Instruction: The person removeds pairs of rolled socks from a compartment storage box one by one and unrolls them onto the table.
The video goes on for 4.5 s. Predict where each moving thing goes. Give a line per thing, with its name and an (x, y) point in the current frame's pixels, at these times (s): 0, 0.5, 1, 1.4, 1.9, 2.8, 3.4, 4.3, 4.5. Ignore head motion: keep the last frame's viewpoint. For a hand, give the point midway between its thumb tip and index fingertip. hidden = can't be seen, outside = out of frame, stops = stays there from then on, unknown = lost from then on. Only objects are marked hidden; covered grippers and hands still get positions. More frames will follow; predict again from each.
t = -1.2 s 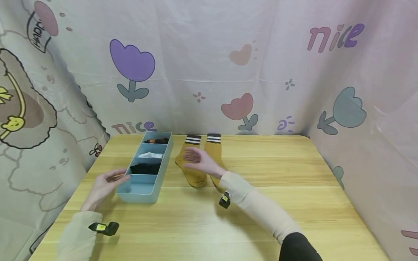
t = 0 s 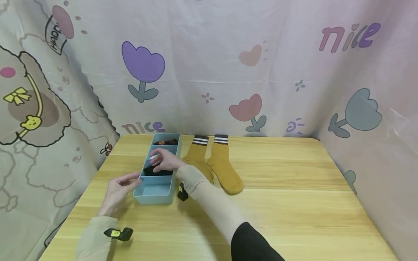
black sock: (155, 171) (155, 171) (154, 172) (154, 172) (154, 170) (160, 162) (202, 161) (254, 170) (257, 174)
left hand: (134, 178) (134, 178) (134, 178) (134, 178) (134, 178) (133, 178) (132, 177) (129, 175) (139, 168)
right hand: (145, 165) (144, 168) (143, 168) (142, 167) (141, 163) (148, 153) (195, 154) (248, 164) (250, 169)

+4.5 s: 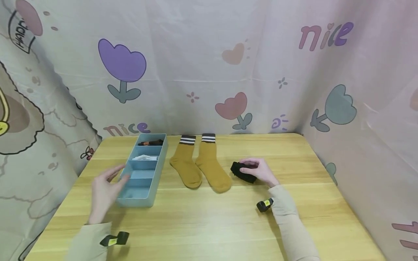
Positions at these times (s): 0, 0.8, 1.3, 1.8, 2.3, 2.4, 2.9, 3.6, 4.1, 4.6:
black sock: (244, 172) (244, 176) (254, 185) (255, 186) (254, 190) (254, 191) (254, 190) (254, 189) stops
left hand: (122, 171) (229, 174) (243, 189) (243, 189) (239, 196) (238, 197) (242, 201) stops
right hand: (237, 167) (241, 175) (249, 184) (252, 183) (256, 189) (255, 187) (254, 178) (252, 178) (253, 172) (251, 168)

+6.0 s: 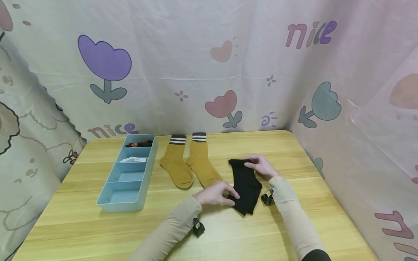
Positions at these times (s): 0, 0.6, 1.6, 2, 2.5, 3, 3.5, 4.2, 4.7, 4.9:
black sock: (246, 186) (246, 185) (244, 184) (245, 184) (246, 183) (246, 183) (251, 180) (255, 174) (252, 171) (250, 170)
left hand: (233, 204) (233, 205) (233, 206) (232, 206) (232, 207) (238, 209) (243, 202) (238, 174) (231, 165) (229, 162)
right hand: (240, 163) (240, 163) (238, 156) (236, 155) (233, 159) (236, 158) (249, 158) (269, 164) (272, 170) (269, 171)

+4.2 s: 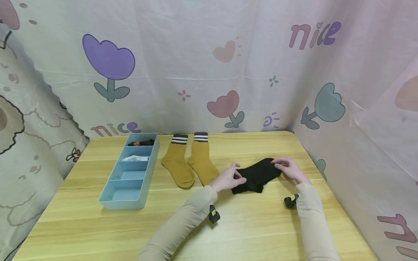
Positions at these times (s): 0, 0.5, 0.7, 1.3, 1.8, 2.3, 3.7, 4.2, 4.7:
black sock: (257, 175) (254, 171) (252, 170) (248, 169) (244, 169) (241, 170) (237, 171) stops
left hand: (240, 175) (233, 165) (230, 162) (227, 158) (224, 158) (221, 157) (217, 155) stops
right hand: (270, 164) (273, 170) (271, 172) (266, 175) (261, 180) (257, 182) (249, 182) stops

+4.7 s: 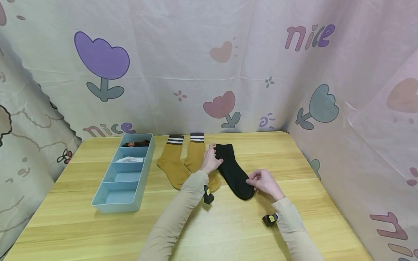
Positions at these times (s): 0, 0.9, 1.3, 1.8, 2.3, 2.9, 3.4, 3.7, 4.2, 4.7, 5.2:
black sock: (233, 172) (232, 173) (233, 172) (244, 165) (256, 168) (251, 167) (253, 165) (253, 165) (251, 164) (247, 158) (245, 157)
black sock: hidden hidden hidden (234, 181) (234, 181) (234, 181) (232, 174) (233, 173) (232, 171) (230, 167) (228, 166)
left hand: (215, 152) (214, 155) (216, 154) (225, 150) (235, 153) (238, 157) (233, 150) (233, 149) (229, 150) (227, 146) (227, 144)
right hand: (245, 183) (244, 184) (244, 182) (257, 178) (268, 180) (253, 179) (244, 189) (243, 188) (242, 187) (237, 181) (235, 180)

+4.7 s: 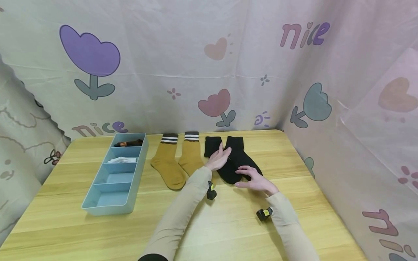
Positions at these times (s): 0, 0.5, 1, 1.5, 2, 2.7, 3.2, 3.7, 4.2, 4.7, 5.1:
black sock: (225, 166) (223, 165) (223, 166) (223, 167) (223, 166) (220, 163) (217, 160) stops
left hand: (222, 145) (222, 143) (223, 142) (226, 141) (226, 141) (222, 137) (219, 135) (207, 145) (173, 159) (90, 168) (88, 182)
right hand: (233, 180) (231, 179) (230, 177) (230, 175) (229, 179) (231, 175) (231, 172) (227, 166) (218, 164) (201, 162) (176, 159)

